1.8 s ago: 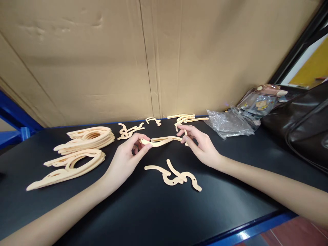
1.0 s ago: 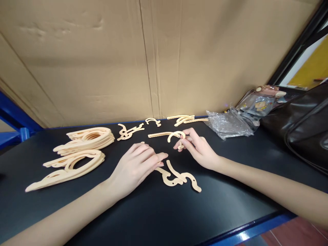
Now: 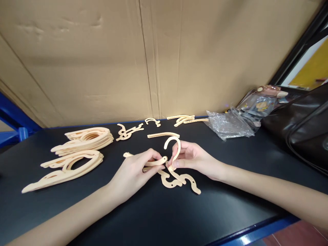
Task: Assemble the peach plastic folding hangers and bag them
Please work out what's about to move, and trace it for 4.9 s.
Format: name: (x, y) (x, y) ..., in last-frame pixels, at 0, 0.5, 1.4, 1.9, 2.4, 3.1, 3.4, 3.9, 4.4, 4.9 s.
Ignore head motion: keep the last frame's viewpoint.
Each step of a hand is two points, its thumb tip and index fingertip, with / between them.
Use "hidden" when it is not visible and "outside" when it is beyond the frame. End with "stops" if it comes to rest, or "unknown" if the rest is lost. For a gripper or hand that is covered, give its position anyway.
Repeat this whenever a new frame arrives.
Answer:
peach plastic hanger hook: (178, 143) (179, 142) (180, 142) (178, 144) (178, 144) (178, 144) (178, 144) (180, 142) (179, 143) (176, 135)
peach plastic hanger arm: (147, 163) (146, 162) (146, 162) (147, 164) (146, 164) (146, 163) (145, 162) (145, 162) (143, 161) (140, 158)
left hand: (160, 165)/(160, 164) (163, 167)/(161, 168) (162, 170)/(164, 171) (163, 171)/(163, 173) (162, 170)/(164, 173) (162, 170)/(165, 171) (162, 169)/(166, 170) (162, 167)/(165, 170) (163, 166)/(168, 165) (158, 160)/(163, 157)
right hand: (173, 164)/(176, 156) (173, 165)/(177, 157) (173, 165)/(178, 156) (173, 165)/(175, 157) (171, 165)/(176, 157) (171, 164)/(176, 157) (170, 165)/(178, 156) (169, 164)/(177, 156) (168, 164)/(175, 157) (174, 147)/(174, 154)

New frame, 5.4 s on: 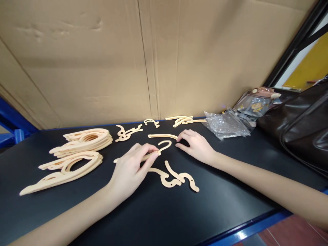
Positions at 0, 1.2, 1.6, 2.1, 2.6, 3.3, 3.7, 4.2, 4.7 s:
peach plastic hanger hook: (169, 143) (157, 127) (156, 129) (150, 134) (163, 142) (165, 145) stops
peach plastic hanger arm: (141, 158) (137, 161) (138, 167) (134, 175) (139, 183) (142, 183) (146, 183) (147, 184) (144, 185)
peach plastic hanger arm: (163, 135) (191, 134) (194, 140) (190, 146) (187, 152) (186, 155) stops
left hand: (156, 154)/(156, 154) (153, 150)/(154, 145) (157, 152)/(157, 150) (152, 151)/(153, 148) (161, 160)/(159, 166) (164, 170)/(162, 174) (167, 173)/(167, 174) (169, 174)/(163, 177) (169, 175)/(163, 175)
right hand: (177, 144)/(177, 143) (186, 135)/(186, 137) (178, 153)/(175, 141) (173, 157)/(173, 156) (170, 166)/(172, 166) (169, 169)/(170, 170) (170, 170)/(171, 173) stops

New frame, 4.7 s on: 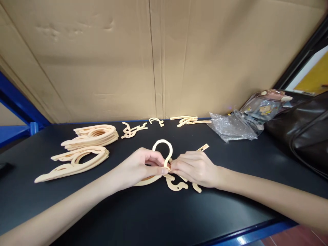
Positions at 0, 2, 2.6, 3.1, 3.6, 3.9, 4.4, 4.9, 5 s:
peach plastic hanger hook: (170, 145) (178, 127) (176, 129) (177, 129) (173, 124) (179, 121) (182, 119) (182, 122) (182, 122)
peach plastic hanger arm: (149, 181) (161, 156) (160, 158) (161, 159) (163, 155) (164, 153) (164, 149) stops
peach plastic hanger arm: (190, 155) (196, 145) (195, 146) (196, 146) (195, 146) (194, 146) (196, 145) stops
left hand: (173, 173)/(167, 173) outside/(196, 235) unknown
right hand: (175, 168)/(174, 171) (180, 144)/(175, 139) (179, 145)/(175, 141) (178, 145)/(174, 142) (183, 145)/(183, 146) (179, 144)/(184, 145) (180, 141)/(186, 144) (182, 139)/(188, 143) (182, 139)/(189, 142)

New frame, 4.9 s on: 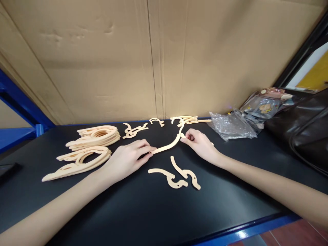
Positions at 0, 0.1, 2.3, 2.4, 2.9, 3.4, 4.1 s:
peach plastic hanger hook: (182, 122) (182, 122) (180, 132) (175, 131) (181, 131) stops
peach notched hanger end piece: (169, 176) (169, 176) (169, 176) (169, 176) (168, 173) (168, 163) (165, 162)
left hand: (151, 154)/(156, 151) (151, 154)/(156, 151) (152, 155)/(157, 149) (154, 162)/(157, 156) (151, 167)/(151, 171) (150, 163)/(149, 168) (159, 167)/(162, 160)
right hand: (182, 138)/(188, 142) (182, 138)/(188, 142) (185, 137)/(182, 133) (179, 143)/(175, 139) (172, 161)/(166, 155) (178, 150)/(171, 155) (173, 163)/(167, 163)

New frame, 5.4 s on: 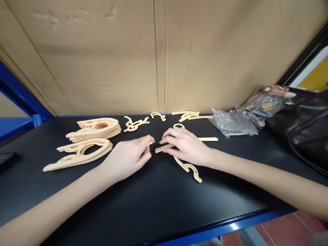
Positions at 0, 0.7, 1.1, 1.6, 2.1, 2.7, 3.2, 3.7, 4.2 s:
peach plastic hanger hook: (181, 126) (180, 128) (182, 123) (191, 122) (190, 122) (189, 124) (190, 124) (194, 124) (191, 126)
peach plastic hanger arm: (202, 139) (198, 139) (198, 138) (198, 134) (197, 134) (202, 140) (202, 140) (202, 137) (202, 140)
peach notched hanger end piece: (148, 144) (150, 153) (150, 153) (152, 154) stops
left hand: (148, 149)/(152, 146) (160, 154)/(150, 156) stops
right hand: (163, 151)/(161, 146) (160, 152)/(159, 152) (160, 153)/(160, 153) (160, 154)/(163, 153) stops

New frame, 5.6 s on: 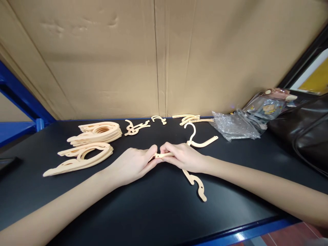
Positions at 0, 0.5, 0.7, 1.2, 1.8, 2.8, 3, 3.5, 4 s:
peach plastic hanger hook: (194, 126) (193, 126) (192, 128) (188, 135) (191, 132) (193, 134) (194, 134) (186, 133) (185, 136)
peach plastic hanger arm: (204, 144) (204, 144) (204, 144) (201, 144) (203, 145) (210, 148) (211, 147) (205, 147) (205, 148)
peach notched hanger end piece: (154, 156) (155, 157) (156, 157) hidden hidden (154, 148) (145, 141) (155, 158) (152, 151)
left hand: (161, 159)/(151, 162) (160, 158)/(152, 163) (160, 159)/(152, 163) (159, 158)/(152, 163) (155, 154)/(151, 159) (155, 155)/(151, 157) (154, 150)/(145, 156) (160, 162)/(157, 154) (153, 153)/(151, 153)
right hand: (161, 158)/(166, 158) (161, 159)/(165, 159) (161, 159)/(164, 158) (161, 161)/(168, 160) (161, 157)/(165, 156) (163, 150)/(166, 150) (163, 150)/(167, 149) (161, 159)/(161, 155) (162, 155)/(158, 152)

